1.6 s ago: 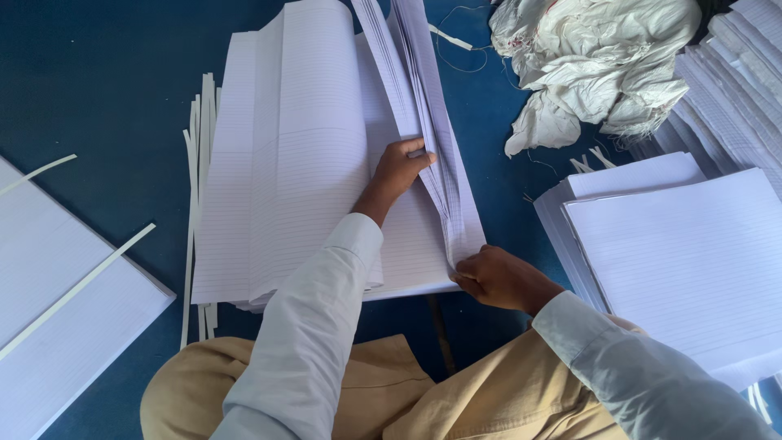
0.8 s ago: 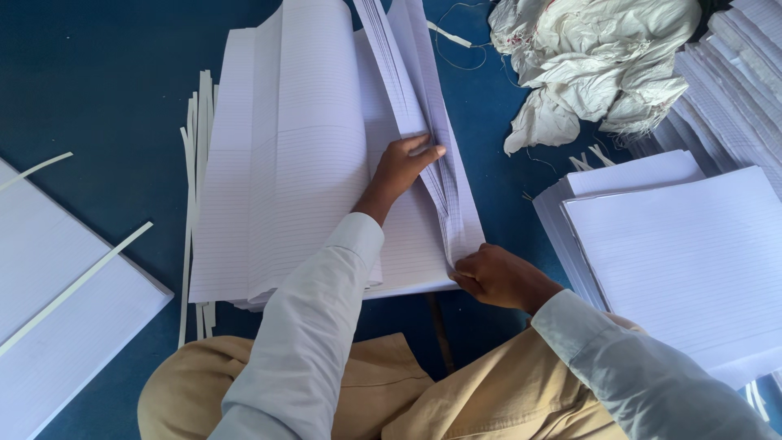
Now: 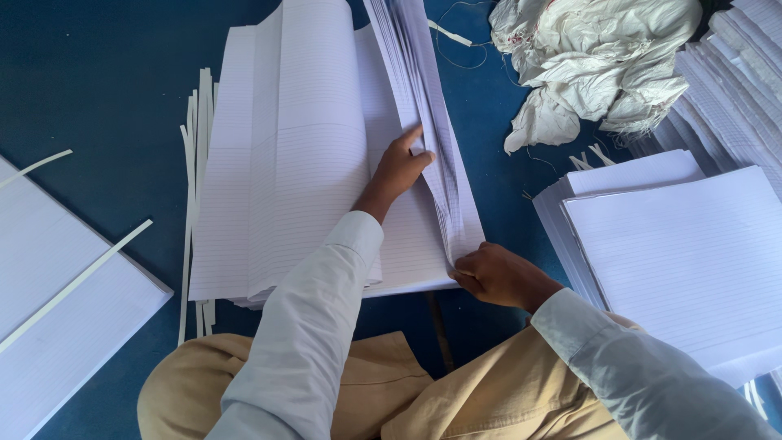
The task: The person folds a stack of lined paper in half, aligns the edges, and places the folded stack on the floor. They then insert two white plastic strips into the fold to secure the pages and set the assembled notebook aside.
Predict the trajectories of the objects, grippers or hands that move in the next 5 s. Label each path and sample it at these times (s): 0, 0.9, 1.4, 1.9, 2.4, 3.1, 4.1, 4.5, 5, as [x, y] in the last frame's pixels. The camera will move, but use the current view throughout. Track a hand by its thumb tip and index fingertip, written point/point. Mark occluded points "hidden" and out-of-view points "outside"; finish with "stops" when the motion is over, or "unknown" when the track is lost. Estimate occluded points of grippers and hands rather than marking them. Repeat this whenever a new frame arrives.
left hand: [432, 154]/[421, 124] [442, 153]/[427, 136] [432, 157]/[421, 126] [440, 148]/[429, 134] [444, 154]/[429, 134] [436, 156]/[426, 135] [449, 152]/[428, 134] [448, 156]/[428, 134] [441, 160]/[435, 158]

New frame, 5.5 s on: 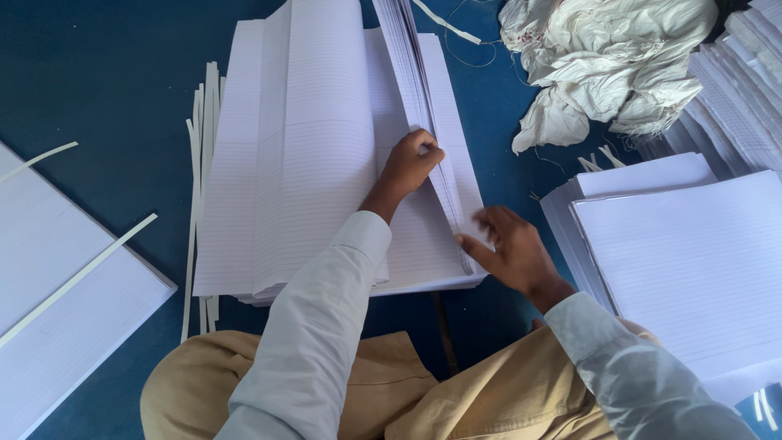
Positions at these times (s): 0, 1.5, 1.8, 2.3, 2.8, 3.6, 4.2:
sheaf of lined paper sheets: [398, 130] [348, 152] [354, 150] [359, 145] [349, 149] [350, 151] [356, 153]
left hand: [443, 152]/[436, 151] [346, 180]/[283, 153] [369, 180]/[307, 152] [405, 184]/[342, 139] [428, 193]/[397, 120] [503, 202]/[470, 167] [432, 303]/[406, 233]
right hand: [459, 243]/[477, 225] [465, 230]/[462, 208] [464, 225]/[461, 207] [463, 223]/[459, 204] [463, 225]/[457, 203] [493, 208]/[478, 210] [488, 203]/[480, 215]

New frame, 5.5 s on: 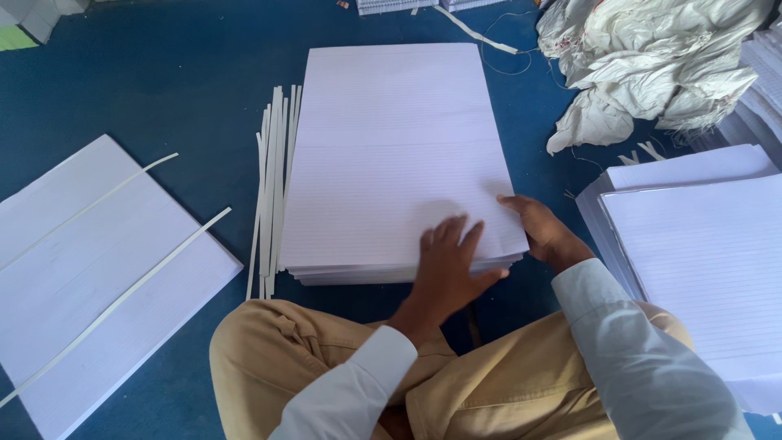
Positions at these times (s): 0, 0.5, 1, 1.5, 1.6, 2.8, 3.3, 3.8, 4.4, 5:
sheaf of lined paper sheets: [398, 145] [402, 146] [404, 150] [405, 149] [404, 146] [403, 149] [406, 150] [409, 153] [413, 155] [406, 153]
left hand: [507, 276]/[478, 225] [432, 233]/[458, 240] [306, 238]/[308, 234] [305, 206]/[303, 218] [309, 196]/[303, 211] [316, 152]/[307, 157] [314, 136]/[301, 147] [331, 128]/[311, 137] [327, 119]/[311, 132] [315, 130]/[304, 131]
right hand: [503, 197]/[496, 204] [504, 203]/[501, 199] [504, 208]/[503, 205] [501, 206]/[502, 208] [502, 199]/[502, 205] [472, 116]/[490, 135] [470, 133]/[482, 136] [465, 119]/[479, 131] [466, 124]/[477, 126] [466, 113]/[478, 128]

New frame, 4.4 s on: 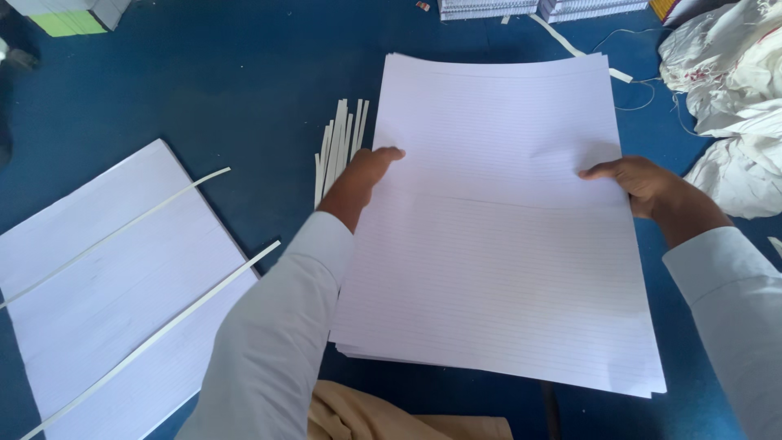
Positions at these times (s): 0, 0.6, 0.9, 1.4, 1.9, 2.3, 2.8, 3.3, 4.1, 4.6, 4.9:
left hand: [398, 153]/[375, 160] [382, 162]/[367, 158] [381, 163]/[366, 158] [379, 166]/[365, 157] [402, 138]/[373, 147] [399, 136]/[385, 137] [406, 137]/[377, 140] [404, 147]/[380, 145] [404, 147]/[386, 147] [402, 141]/[385, 144] [407, 147]/[391, 141]
right hand: [576, 172]/[584, 170] [580, 161]/[587, 175] [583, 155]/[589, 173] [593, 148]/[600, 173] [579, 162]/[585, 160] [577, 152]/[589, 160] [570, 156]/[582, 153] [568, 159]/[582, 159] [570, 151]/[585, 161] [571, 151]/[581, 153] [570, 158]/[583, 153]

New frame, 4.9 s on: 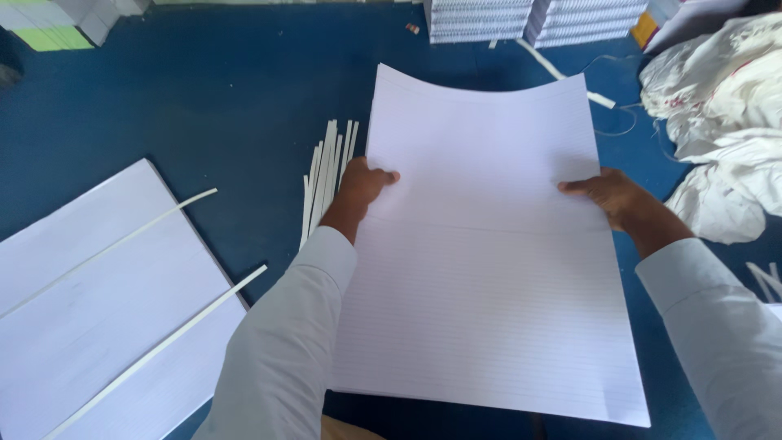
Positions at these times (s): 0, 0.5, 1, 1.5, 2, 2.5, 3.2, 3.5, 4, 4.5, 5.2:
sheaf of lined paper sheets: [486, 230] [491, 230] [529, 188] [572, 62] [564, 112] [551, 107] [557, 103] [555, 100] [542, 89] [542, 88] [562, 84]
left hand: [396, 174]/[381, 167] [396, 166]/[373, 153] [395, 113]/[373, 98] [383, 48]/[348, 20] [390, 89]/[344, 67] [372, 51]/[344, 35] [378, 38]/[358, 28] [375, 35]/[352, 24] [379, 33]/[354, 15] [371, 26]/[347, 10] [371, 46]/[349, 38]
right hand: [557, 186]/[571, 181] [576, 168]/[584, 159] [661, 88]/[667, 74] outside [744, 101]/outside [750, 88]/[772, 53] [757, 75]/[780, 27] [750, 61]/[772, 36] [710, 66]/[736, 32] [718, 67]/[737, 40] [769, 47]/outside

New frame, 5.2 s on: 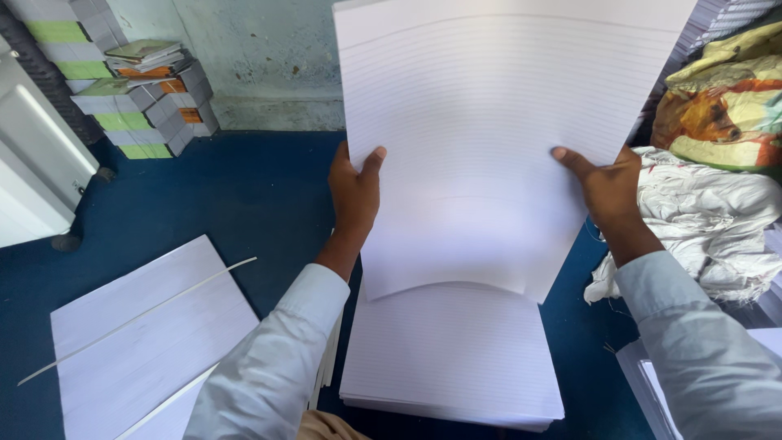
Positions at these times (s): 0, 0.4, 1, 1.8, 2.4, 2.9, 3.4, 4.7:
sheaf of lined paper sheets: [472, 169] [471, 185] [472, 184] [471, 184] [473, 183] [474, 178] [468, 174] [465, 173]
left hand: [383, 149]/[372, 146] [385, 156]/[362, 152] [383, 177]/[360, 160] [387, 181]/[358, 168] [387, 184]/[363, 172] stops
right hand: [557, 156]/[570, 145] [563, 171]/[576, 153] [568, 169]/[577, 151] [569, 176]/[577, 162] [564, 184]/[579, 165] [557, 178]/[569, 166] [558, 175]/[567, 159] [551, 182]/[561, 170]

